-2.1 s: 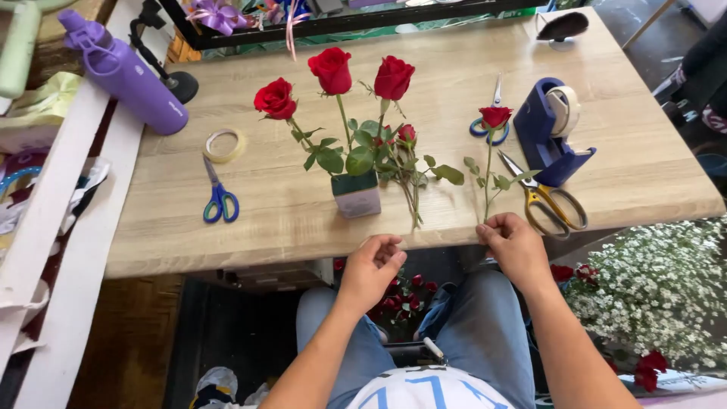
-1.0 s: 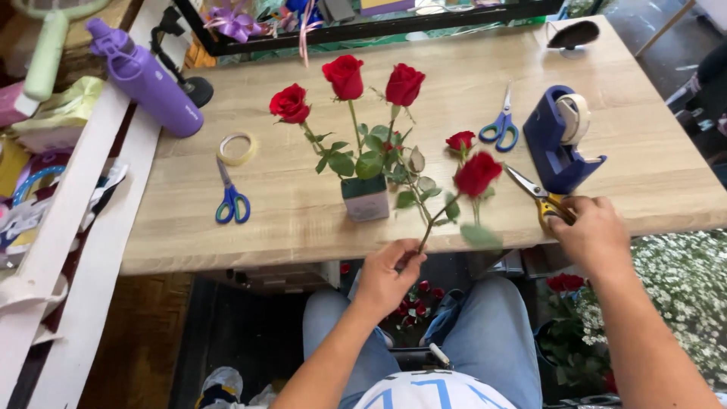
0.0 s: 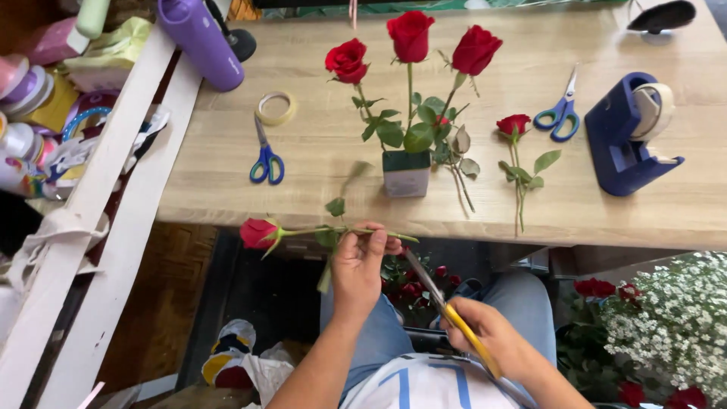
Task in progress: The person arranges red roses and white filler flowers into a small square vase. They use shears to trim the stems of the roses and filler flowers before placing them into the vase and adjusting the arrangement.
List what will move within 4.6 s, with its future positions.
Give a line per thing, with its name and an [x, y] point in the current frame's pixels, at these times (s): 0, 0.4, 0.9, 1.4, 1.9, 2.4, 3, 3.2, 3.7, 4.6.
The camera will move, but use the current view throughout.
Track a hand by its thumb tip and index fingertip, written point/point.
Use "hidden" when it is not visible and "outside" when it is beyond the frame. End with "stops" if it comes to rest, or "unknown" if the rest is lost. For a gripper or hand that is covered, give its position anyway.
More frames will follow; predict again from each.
red rose with leafy stem: [309, 232] [315, 241] [317, 253] [307, 201] [323, 209] [330, 208] [280, 175] [268, 146] [352, 141] [362, 141]
yellow-handled shears: [450, 311] [446, 303] [487, 306] [589, 204] [460, 289] [459, 293] [591, 217] [587, 203] stops
left hand: [381, 233]/[383, 231] [382, 244]/[386, 244] [379, 256]/[382, 258] [372, 229]/[369, 224] [391, 229]/[392, 226] [394, 233]/[395, 227] [346, 210]/[350, 200] [335, 182]/[345, 173] [384, 158]/[381, 151] [380, 164]/[385, 156]
right hand: [443, 327]/[447, 332] [439, 321]/[448, 327] [488, 327]/[487, 329] [590, 225]/[602, 233] [449, 315]/[472, 305] [447, 313]/[480, 310] [588, 238]/[599, 245] [584, 219]/[611, 219] [464, 175]/[470, 163] [417, 168]/[428, 152]

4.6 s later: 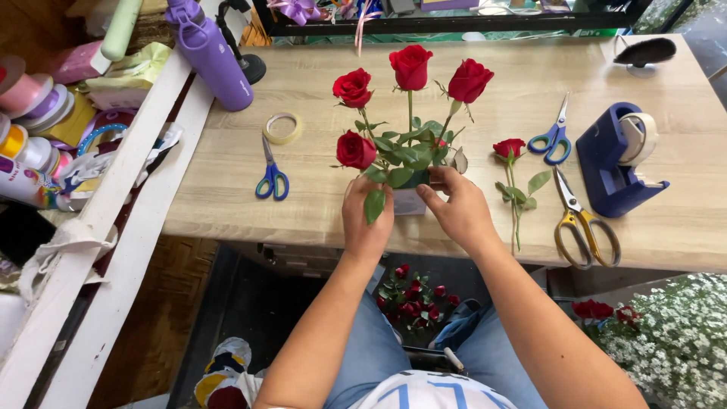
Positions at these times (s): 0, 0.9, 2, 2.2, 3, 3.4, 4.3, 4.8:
red rose with leafy stem: [450, 162] [450, 162] [450, 162] [466, 179] [524, 225] [429, 258] [343, 249] [343, 280]
yellow-handled shears: [579, 220] [579, 220] [579, 220] [579, 220] [579, 220] [578, 221] [458, 326] [462, 351]
left hand: [384, 183]/[389, 175] [381, 178]/[387, 177] [387, 189]/[386, 181] [385, 198]/[381, 196] [476, 265]/[472, 261] [426, 271]/[416, 290] [388, 265]/[393, 264] [383, 299]/[387, 296]
right hand: [419, 188]/[430, 172] [419, 192]/[429, 175] [451, 180]/[455, 165] [462, 199]/[471, 192] [467, 285]/[471, 270] [572, 244]/[591, 243] [450, 338]/[461, 346] [459, 374]/[478, 373]

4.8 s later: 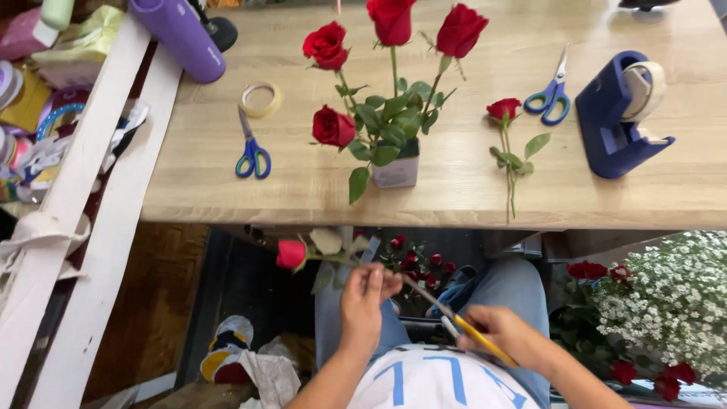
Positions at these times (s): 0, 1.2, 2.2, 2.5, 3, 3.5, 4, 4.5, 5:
red rose with leafy stem: [327, 258] [462, 163] [444, 110] [444, 117] [442, 121] [442, 123] [439, 122] [441, 122] [444, 125]
yellow-handled shears: [458, 320] [585, 185] stops
left hand: [377, 273]/[381, 269] [399, 199]/[386, 196] [385, 170]/[374, 151] stops
right hand: [455, 342]/[474, 341] [445, 181]/[451, 177] [431, 136]/[434, 133] [429, 142]/[432, 138] [424, 146]/[428, 144] [421, 146]/[425, 143] stops

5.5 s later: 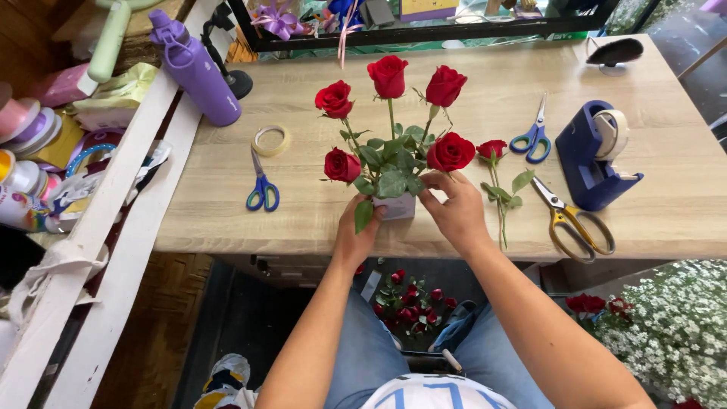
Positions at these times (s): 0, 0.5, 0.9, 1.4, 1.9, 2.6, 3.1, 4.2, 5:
red rose with leafy stem: [496, 187] [499, 188] [505, 180] [491, 260] [313, 278] [311, 264] [317, 266] [383, 271] [446, 219]
yellow-handled shears: [570, 217] [570, 217] [570, 217] [570, 217] [565, 220] [450, 328] [452, 329] [530, 205] [517, 214]
left hand: [385, 205]/[376, 186] [402, 210]/[380, 185] [412, 259]/[407, 252] [475, 275]/[486, 262] [377, 275]/[382, 272] [374, 271]/[378, 270] [379, 276]/[383, 274] [404, 286]/[406, 277] [425, 246]/[428, 238]
right hand: [423, 189]/[424, 182] [496, 238]/[513, 244] [491, 251]/[494, 252] [528, 261]/[535, 237] [578, 240]/[580, 244] [441, 340]/[452, 345] [443, 347]/[460, 347] [533, 220]/[547, 207] [426, 231]/[443, 223]

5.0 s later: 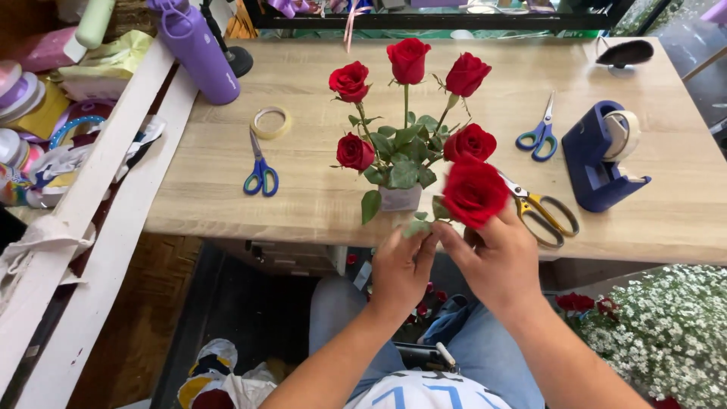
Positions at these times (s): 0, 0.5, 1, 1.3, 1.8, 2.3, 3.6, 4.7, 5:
red rose with leafy stem: [460, 210] [500, 85] [437, 63] [440, 73] [427, 80] [411, 89] [407, 100] [409, 117] [397, 120]
left hand: [433, 237]/[436, 229] [391, 205]/[386, 214] [421, 201]/[406, 169] [424, 199]/[416, 203] [427, 200]/[420, 199] [426, 203]/[418, 200] [403, 176]/[371, 147] [400, 178]/[397, 173] [401, 171]/[400, 174]
right hand: [438, 221]/[455, 214] [438, 112]/[450, 101] [419, 93]/[419, 97] [417, 100]/[418, 99] [411, 101]/[413, 105] [402, 113]/[421, 124] [406, 125]/[413, 132] [504, 200]/[494, 197] [461, 207]/[454, 205]

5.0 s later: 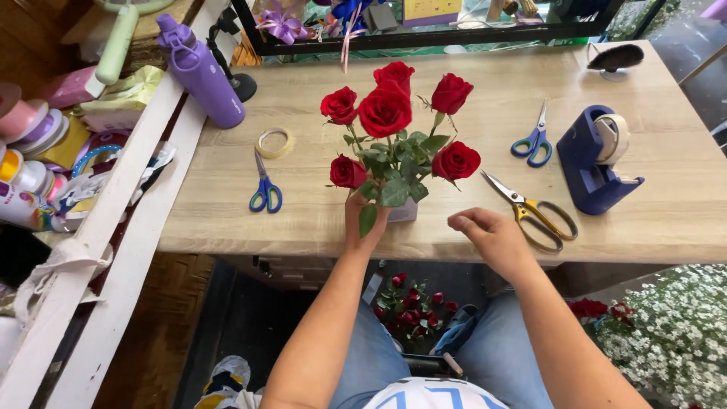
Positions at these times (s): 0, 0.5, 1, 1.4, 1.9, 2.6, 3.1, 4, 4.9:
red rose with leafy stem: [389, 136] [392, 139] [401, 140] [398, 139] [399, 143] [398, 149] [400, 148] [400, 151] [400, 155]
left hand: [394, 185]/[393, 187] [394, 185]/[388, 189] [383, 185]/[382, 173] [378, 186]/[376, 174] [383, 186]/[382, 170] [382, 185]/[382, 165] stops
right hand: [454, 216]/[448, 215] [416, 201]/[424, 179] [402, 196]/[413, 178] [402, 193]/[413, 178] [403, 193]/[414, 178] [403, 195]/[414, 180] [402, 193]/[414, 180] [402, 193]/[413, 180] [406, 198]/[415, 181]

